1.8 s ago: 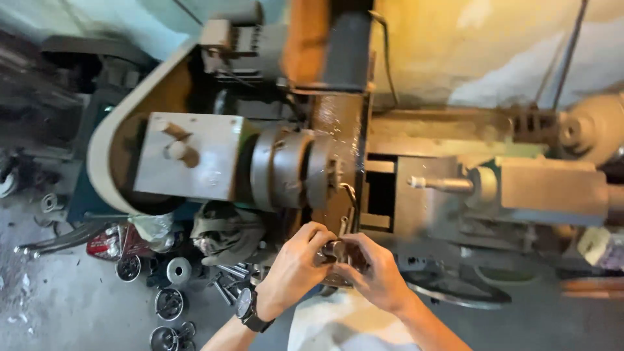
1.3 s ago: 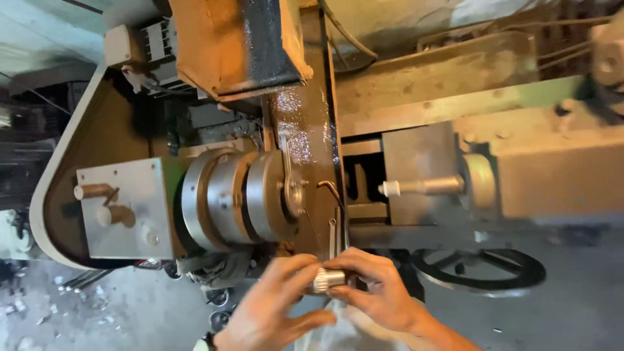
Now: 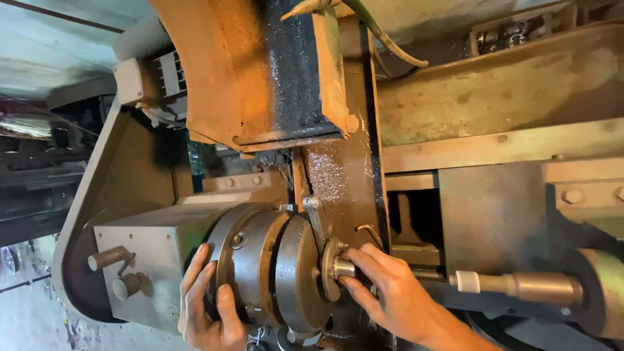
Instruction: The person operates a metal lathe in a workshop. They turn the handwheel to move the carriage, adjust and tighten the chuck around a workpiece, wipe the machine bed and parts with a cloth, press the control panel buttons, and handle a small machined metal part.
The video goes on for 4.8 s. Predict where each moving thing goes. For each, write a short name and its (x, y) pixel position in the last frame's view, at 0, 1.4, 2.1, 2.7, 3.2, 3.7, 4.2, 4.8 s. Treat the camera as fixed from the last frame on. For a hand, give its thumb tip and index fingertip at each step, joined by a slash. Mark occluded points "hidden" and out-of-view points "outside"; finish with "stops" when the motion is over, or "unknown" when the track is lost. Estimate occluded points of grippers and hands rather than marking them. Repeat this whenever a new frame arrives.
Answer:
long L-shaped wrench: (375, 239) (375, 239) (375, 239) (375, 239) (393, 304) (354, 299) (348, 295) (361, 314)
left hand: (219, 281)/(210, 263) (225, 288)/(214, 262) (216, 301)/(189, 279) (227, 299)/(194, 280) (220, 312)/(186, 295) (365, 250)/(366, 238) (363, 246)/(363, 231) (366, 242)/(364, 234)
right hand: (347, 282)/(346, 253) (342, 192)/(307, 204) (387, 282)/(396, 263) (386, 338)/(400, 330) (379, 342)/(372, 334) outside/(327, 338) (339, 335)/(328, 325) outside

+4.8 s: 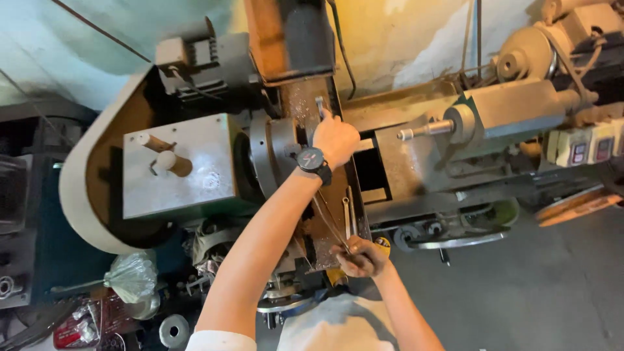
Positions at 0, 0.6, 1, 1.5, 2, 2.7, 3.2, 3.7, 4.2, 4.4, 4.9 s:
small cylindrical metal part: hidden (356, 114) (208, 182) hidden hidden hidden hidden hidden hidden hidden (230, 165)
long L-shaped wrench: (336, 232) (355, 210) stops
green and grey hinged chuck guard: (291, 39) (291, 39) (291, 39) (291, 39) (299, 61) (316, 107) (312, 139) stops
large metal handwheel: (456, 239) (456, 239) (456, 239) (456, 239) (456, 239) (443, 267) (457, 236) (445, 249) (440, 260) (436, 256) (506, 235)
sliding carriage with spindle and motor: (512, 110) (512, 110) (512, 110) (512, 110) (512, 110) (462, 152) (469, 127) (424, 143) (380, 160) (375, 154) (422, 123)
left hand: (345, 143)/(342, 142) (356, 125)/(349, 113) (214, 176)/(197, 174) outside unknown
right hand: (355, 247)/(347, 253) (362, 234)/(366, 214) (397, 258)/(392, 243) (380, 245)/(375, 233) unknown

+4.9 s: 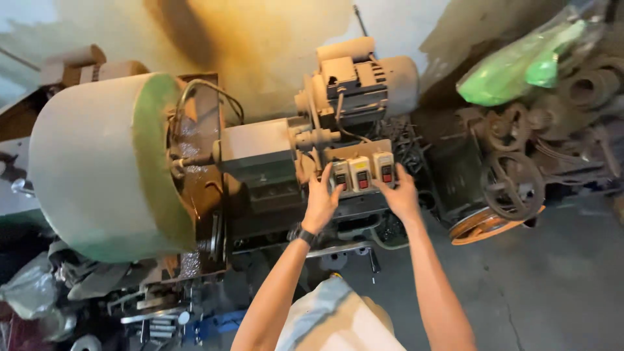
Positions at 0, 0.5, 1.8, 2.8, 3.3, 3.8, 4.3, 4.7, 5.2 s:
large metal handwheel: (339, 249) (339, 249) (338, 247) (322, 244) (322, 244) (322, 244) (334, 252) (336, 251) (341, 250)
sliding carriage with spindle and motor: (256, 148) (256, 148) (259, 138) (254, 135) (254, 135) (254, 135) (255, 142) (254, 142) (250, 146)
left hand: (339, 188)/(329, 165) (339, 181)/(332, 164) (286, 166)/(278, 142) (276, 171)/(273, 161) (276, 172)/(273, 151) (278, 158)/(270, 139) (279, 167)/(279, 142) (274, 168)/(276, 143) (268, 169)/(270, 145)
right hand: (376, 183)/(390, 166) (373, 179)/(395, 167) (382, 256)/(378, 262) (197, 144)/(172, 136) (205, 157)/(188, 140) (312, 194)/(315, 190) (381, 259)/(383, 263) (357, 263)/(360, 272) (294, 273)/(299, 285)

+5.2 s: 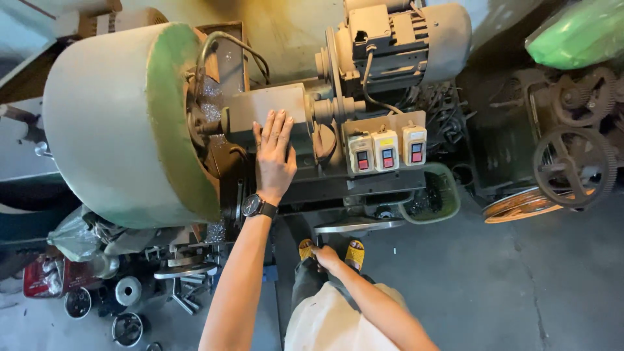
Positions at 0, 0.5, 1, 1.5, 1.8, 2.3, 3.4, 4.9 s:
sliding carriage with spindle and motor: (268, 115) (277, 107) (271, 111) (269, 109) (279, 109) stops
left hand: (288, 144)/(291, 118) (298, 143)/(298, 115) (294, 144)/(293, 118) (293, 142)/(293, 116) (302, 144)/(301, 116) (297, 146)/(296, 117) stops
right hand: (310, 245)/(315, 258) (390, 240)/(393, 246) (335, 248)/(336, 257) (331, 250)/(335, 256) (389, 240)/(391, 247) (345, 249)/(344, 254) (392, 242)/(394, 249) (381, 250)/(380, 256)

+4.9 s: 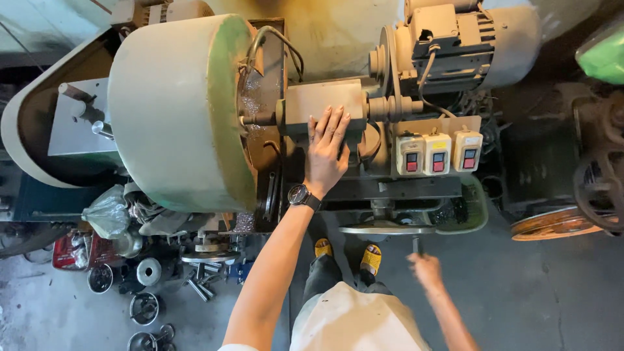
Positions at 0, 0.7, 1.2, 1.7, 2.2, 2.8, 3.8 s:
large metal handwheel: (386, 229) (385, 231) (382, 229) (400, 233) (400, 233) (400, 233) (395, 242)
sliding carriage with spindle and motor: (324, 107) (317, 110) (324, 108) (345, 109) (345, 109) (345, 109) (346, 138)
left hand: (343, 144)/(347, 114) (340, 144)/(342, 116) (346, 146)/(348, 116) (403, 194)/(412, 168) (415, 200)/(426, 169) (359, 218)/(352, 191) (372, 241)/(375, 227)
right hand: (410, 257)/(408, 262) (371, 260)/(372, 266) (428, 250)/(430, 252) (454, 236)/(461, 226) (444, 206)/(456, 171) (457, 234)/(475, 220) (424, 264)/(422, 267)

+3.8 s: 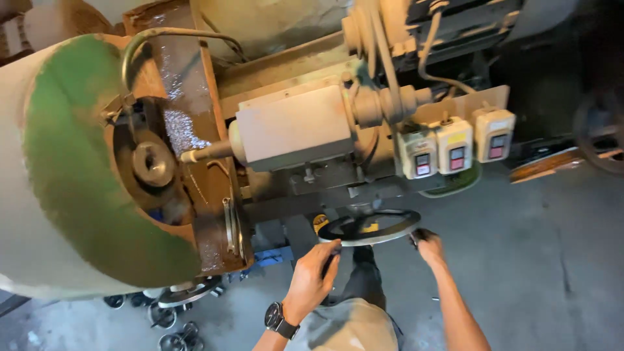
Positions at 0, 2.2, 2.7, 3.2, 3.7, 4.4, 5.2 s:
small cylindrical metal part: hidden hidden outside (123, 269) (135, 240) (192, 187) (142, 163)
green and grey hinged chuck guard: (83, 171) hidden (72, 31) stops
large metal handwheel: (370, 228) (329, 224) stops
sliding carriage with spindle and motor: (294, 127) (336, 115) stops
right hand: (406, 233)/(404, 236) (219, 257)/(216, 249) (220, 250)/(217, 237) (126, 289)/(125, 257) (147, 255)/(146, 234) (191, 192)/(193, 175) (143, 175)/(146, 154)

